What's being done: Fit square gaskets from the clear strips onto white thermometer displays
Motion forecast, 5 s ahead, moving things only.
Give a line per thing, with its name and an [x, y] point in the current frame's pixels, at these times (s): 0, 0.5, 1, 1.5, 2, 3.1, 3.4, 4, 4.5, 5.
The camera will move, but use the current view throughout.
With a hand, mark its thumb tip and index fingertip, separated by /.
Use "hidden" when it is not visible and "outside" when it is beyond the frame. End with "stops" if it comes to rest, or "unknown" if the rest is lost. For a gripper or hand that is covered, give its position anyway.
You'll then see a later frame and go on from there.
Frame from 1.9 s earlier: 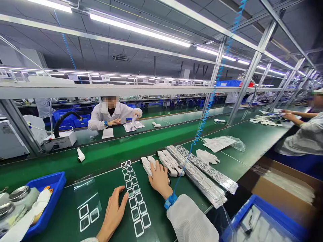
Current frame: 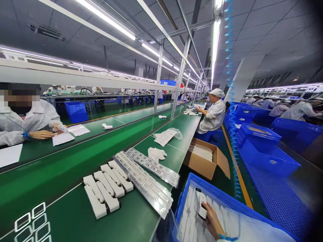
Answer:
pair of white thermometers: [201, 204] [137, 192] [73, 229] [70, 216] [67, 216] [67, 216] [67, 216] [67, 216] [67, 216] hidden
white thermometer: hidden hidden hidden hidden hidden [78, 210] [78, 210] [78, 210] [78, 210] [61, 227]
right hand: [202, 197]/[200, 196] [143, 205]/[142, 179] [79, 240]/[81, 230] [74, 227]/[74, 221] [60, 227]/[60, 218] outside outside outside [80, 231]/[78, 215] outside/[62, 221]

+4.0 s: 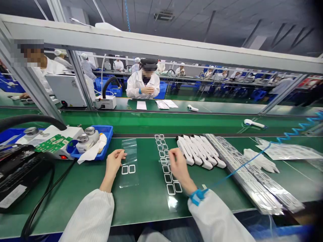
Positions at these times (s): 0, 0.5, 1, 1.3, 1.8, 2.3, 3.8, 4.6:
white thermometer: [184, 151] [184, 151] [184, 153] [151, 230] outside outside outside outside
white square gasket: [165, 154] [160, 168] [153, 191] [146, 213] outside outside outside outside
left hand: [125, 150]/[124, 151] [118, 149]/[115, 145] [135, 167]/[136, 163] [141, 214]/[151, 195] outside outside outside outside
right hand: [171, 152]/[169, 155] [189, 162]/[189, 154] [188, 160]/[190, 150] [167, 239]/[156, 225] outside outside outside/[128, 241] outside

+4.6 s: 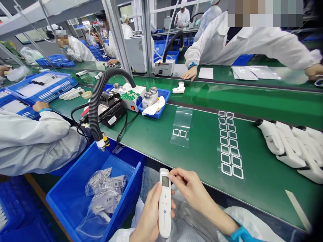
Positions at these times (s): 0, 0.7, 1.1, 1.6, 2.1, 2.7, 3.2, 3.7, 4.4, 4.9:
white thermometer: [165, 203] [180, 199] [209, 177] [242, 89] [252, 82] [187, 85] stops
white thermometer: [272, 137] [272, 137] [272, 137] [272, 137] [272, 137] [272, 137] [272, 137] [232, 149] [179, 164] [109, 180]
white square gasket: [166, 180] [173, 186] [187, 185] hidden hidden hidden hidden hidden hidden hidden
white square gasket: [183, 134] [183, 134] [183, 134] [183, 134] [183, 134] [190, 134] [188, 137] [256, 105] [169, 137] [112, 159]
left hand: [162, 181]/[170, 188] [180, 191]/[178, 196] [187, 194]/[189, 186] [180, 121]/[177, 122] [181, 116]/[175, 121] [186, 120]/[181, 122] [185, 121]/[181, 124] [181, 122]/[177, 118] [182, 168]/[185, 169] [98, 168]/[110, 167]
right hand: [170, 174]/[169, 181] [174, 176]/[167, 173] [195, 188]/[183, 177] [233, 110]/[235, 110] [243, 98]/[246, 97] [195, 126]/[194, 130] [200, 130]/[197, 135] [265, 123]/[259, 107] [185, 152]/[188, 136] [109, 155]/[113, 158]

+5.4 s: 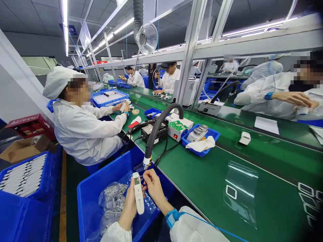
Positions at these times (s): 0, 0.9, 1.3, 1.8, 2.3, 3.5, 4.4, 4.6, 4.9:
white thermometer: [138, 193] outside outside outside outside outside outside outside outside
white square gasket: [141, 177] outside outside outside outside outside outside hidden hidden
left hand: [134, 176]/[141, 181] [197, 236]/outside outside outside outside outside [242, 195]/[230, 191] [239, 184]/[225, 177] [249, 184]/[233, 184]
right hand: [144, 174]/[144, 178] outside outside outside outside outside outside outside outside

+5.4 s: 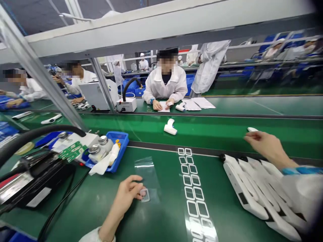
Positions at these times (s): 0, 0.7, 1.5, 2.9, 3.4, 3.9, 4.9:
white thermometer: [243, 190] [243, 190] [243, 190] [243, 190] [239, 195] [197, 200] outside
clear gasket backing strip: [147, 182] [158, 222] outside hidden hidden hidden hidden
white square gasket: [145, 196] [157, 226] hidden hidden hidden hidden outside
left hand: [144, 182]/[141, 180] [152, 222]/[148, 206] unknown

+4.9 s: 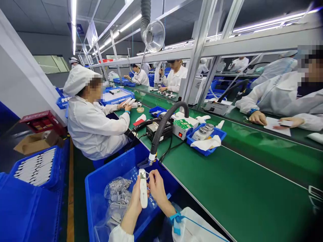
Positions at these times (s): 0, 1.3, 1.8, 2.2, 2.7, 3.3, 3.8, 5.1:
white thermometer: [143, 188] outside outside outside outside outside outside hidden
white square gasket: [145, 175] outside outside outside outside outside outside hidden
left hand: [140, 174]/[146, 182] [219, 239]/outside outside outside outside outside [308, 201]/[292, 196] [294, 205]/[281, 196]
right hand: [151, 173]/[150, 178] outside outside outside outside outside outside unknown

